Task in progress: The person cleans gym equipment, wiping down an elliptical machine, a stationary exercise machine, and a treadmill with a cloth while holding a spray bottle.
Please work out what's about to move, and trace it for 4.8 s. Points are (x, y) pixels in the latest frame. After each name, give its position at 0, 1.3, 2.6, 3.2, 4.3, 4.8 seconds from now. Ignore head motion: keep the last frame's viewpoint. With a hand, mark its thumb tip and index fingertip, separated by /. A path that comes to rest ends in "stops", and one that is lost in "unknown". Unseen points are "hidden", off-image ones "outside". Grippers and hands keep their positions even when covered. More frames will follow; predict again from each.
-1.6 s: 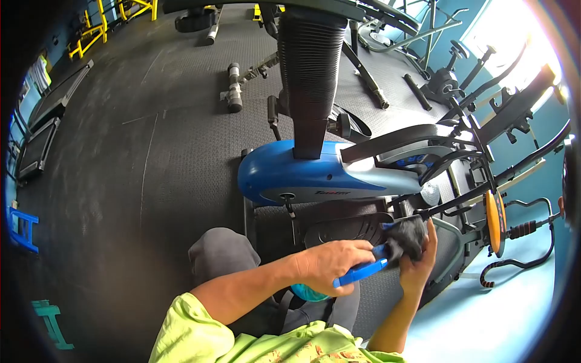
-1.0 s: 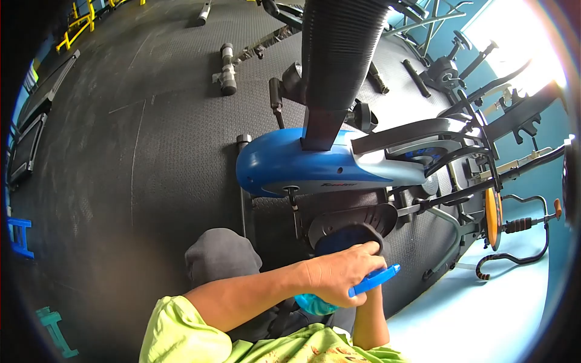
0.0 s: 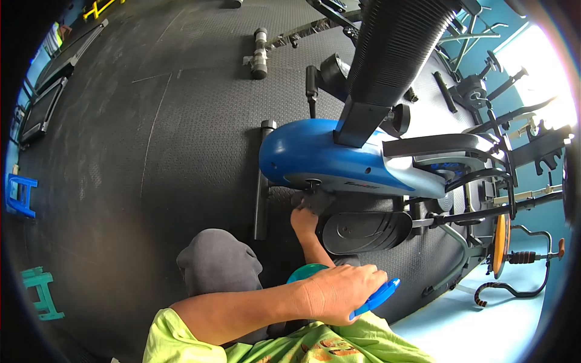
teal spray bottle with blue trigger head: (338, 290) (327, 288) (420, 334) hidden hidden hidden
gray and blue cleaning cloth: (314, 201) (311, 243) (486, 269) hidden (468, 12) hidden
left hand: (354, 311)/(379, 279) (345, 309)/(365, 279) (431, 331)/(446, 295) unknown
right hand: (300, 207)/(304, 200) (312, 249)/(316, 238) (501, 286)/(483, 251) unknown

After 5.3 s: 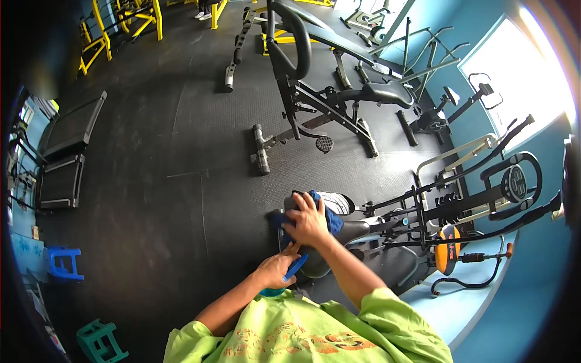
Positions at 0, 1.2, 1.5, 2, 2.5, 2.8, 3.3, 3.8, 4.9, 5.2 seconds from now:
teal spray bottle with blue trigger head: (282, 280) (282, 268) (285, 271) (283, 272) (278, 270) (274, 272) (233, 311) (175, 230) (232, 99) (250, 98)
gray and blue cleaning cloth: (309, 216) (325, 246) (333, 241) (341, 263) (330, 260) (316, 272) (259, 299) (253, 222) (276, 119) (306, 116)
left hand: (292, 278)/(299, 259) (298, 268)/(302, 244) (299, 272)/(302, 237) (297, 274)/(304, 236) (291, 275)/(302, 235) (290, 278)/(299, 240) (250, 305)/(254, 286) (185, 226)/(186, 206) (240, 100)/(248, 91) (260, 100)/(268, 97)
right hand: (286, 226)/(289, 215) (302, 271)/(318, 252) (301, 269)/(317, 251) (334, 267)/(342, 261) (309, 268)/(332, 263) (292, 272)/(308, 266) (274, 311)/(255, 307) (252, 231)/(245, 230) (278, 107)/(282, 108) (302, 113)/(302, 118)

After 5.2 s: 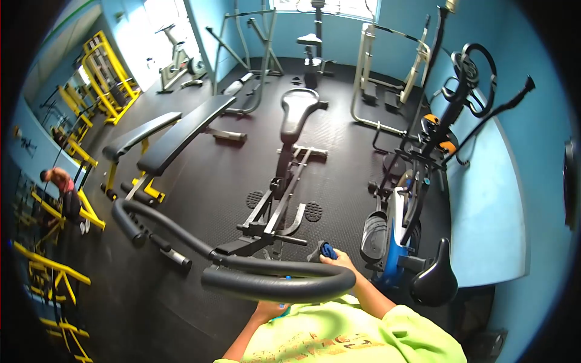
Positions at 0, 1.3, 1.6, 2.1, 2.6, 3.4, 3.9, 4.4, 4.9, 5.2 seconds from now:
teal spray bottle with blue trigger head: (285, 309) (375, 216) (375, 202) (340, 182) (330, 138) (328, 120) (321, 101) stops
gray and blue cleaning cloth: (323, 251) (396, 215) (399, 212) (398, 190) (366, 108) (328, 86) (313, 85) (300, 90) (302, 91) (303, 95)
left hand: (293, 299)/(289, 287) (382, 205)/(375, 191) (382, 193)/(374, 180) (345, 171)/(335, 162) (335, 132)/(326, 125) (326, 114)/(316, 112) (318, 97)/(314, 96) (316, 101)/(308, 101) stops
right hand: (321, 256)/(321, 255) (399, 213)/(396, 213) (402, 211)/(400, 211) (400, 186)/(398, 185) (368, 112)/(369, 109) (328, 87)/(327, 86) (314, 84)/(313, 84) (308, 97)/(299, 98) (309, 99)/(304, 96) (315, 102)/(302, 100)

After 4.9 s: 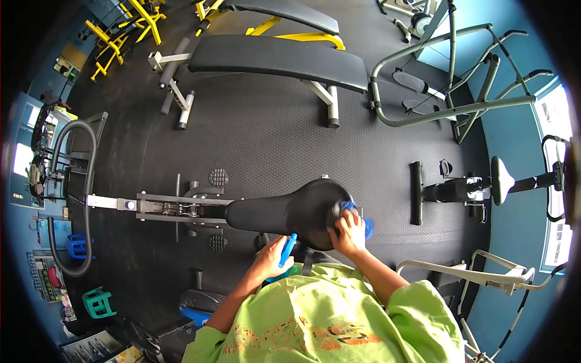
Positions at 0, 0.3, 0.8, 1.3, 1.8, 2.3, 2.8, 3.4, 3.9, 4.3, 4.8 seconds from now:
teal spray bottle with blue trigger head: (283, 263) (290, 263) (293, 267) (285, 273) (256, 266) (222, 259) (210, 269) (197, 272) (193, 272) (200, 271) (203, 271)
gray and blue cleaning cloth: (348, 217) (333, 222) (343, 210) (351, 216) (279, 240) (361, 179) (296, 187) (277, 200) (268, 222) (270, 224) (294, 223)
left hand: (292, 258)/(291, 242) (297, 260)/(297, 244) (300, 263)/(299, 246) (292, 271)/(293, 253) (265, 265)/(265, 245) (231, 257)/(231, 239) (215, 264)/(210, 247) (201, 267)/(195, 251) (198, 267)/(192, 251) (204, 270)/(202, 253) (210, 270)/(211, 254)
right hand: (328, 235)/(334, 223) (318, 247)/(314, 224) (330, 223)/(343, 203) (348, 220)/(359, 217) (283, 235)/(283, 237) (349, 191)/(350, 186) (281, 194)/(292, 190) (264, 211)/(269, 196) (256, 238)/(251, 225) (269, 238)/(264, 226) (290, 242)/(290, 235)

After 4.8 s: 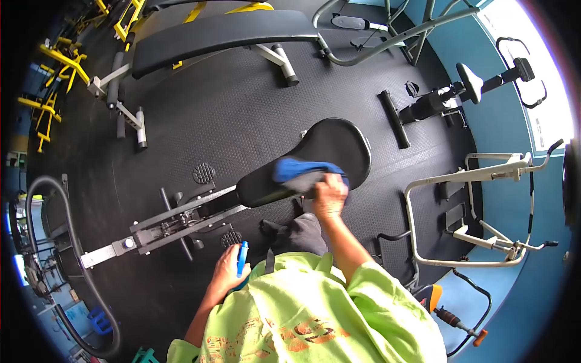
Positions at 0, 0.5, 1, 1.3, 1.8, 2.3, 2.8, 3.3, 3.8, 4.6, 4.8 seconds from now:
teal spray bottle with blue trigger head: (241, 270) (235, 266) (225, 272) (216, 282) (221, 295) (214, 293) (212, 336) (205, 358) (155, 340) (104, 292) (114, 294)
gray and blue cleaning cloth: (309, 176) (346, 217) (248, 197) (250, 193) (210, 202) (216, 254) (184, 268) (184, 324) (107, 297) (103, 306) (111, 328)
left hand: (248, 265)/(241, 248) (242, 260)/(234, 242) (230, 264)/(220, 249) (219, 274)/(205, 261) (221, 290)/(206, 280) (209, 286)/(196, 288) (206, 332)/(198, 332) (201, 354)/(193, 354) (152, 336)/(143, 332) (105, 299)/(104, 286) (116, 291)/(107, 280)
right hand: (313, 198)/(310, 189) (351, 213)/(350, 205) (262, 216)/(247, 192) (260, 210)/(246, 187) (213, 216)/(202, 205) (218, 249)/(216, 249) (182, 271)/(182, 268) (177, 321)/(177, 317) (101, 291)/(89, 287) (113, 326)/(104, 319) (117, 337)/(111, 333)

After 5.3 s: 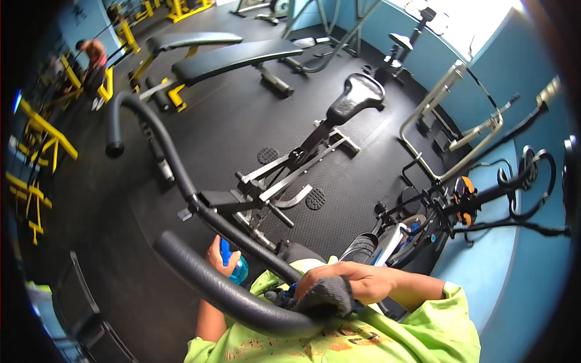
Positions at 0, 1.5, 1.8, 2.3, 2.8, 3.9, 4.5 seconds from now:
teal spray bottle with blue trigger head: (232, 263) (161, 245) (155, 257) (145, 266) (107, 176) (117, 153) (116, 145)
gray and blue cleaning cloth: (320, 296) (204, 278) (169, 259) (141, 286) (175, 182) (128, 94) (105, 117)
left hand: (236, 255)/(222, 236) (170, 250)/(180, 237) (163, 263)/(173, 253) (151, 273)/(163, 265) (113, 178)/(120, 167) (118, 159)/(127, 150) (117, 150)/(126, 142)
right hand: (322, 293)/(301, 300) (185, 247)/(206, 252) (160, 249)/(147, 245) (148, 290)/(145, 282) (172, 170)/(177, 163) (131, 117)/(128, 92) (119, 96)/(120, 85)

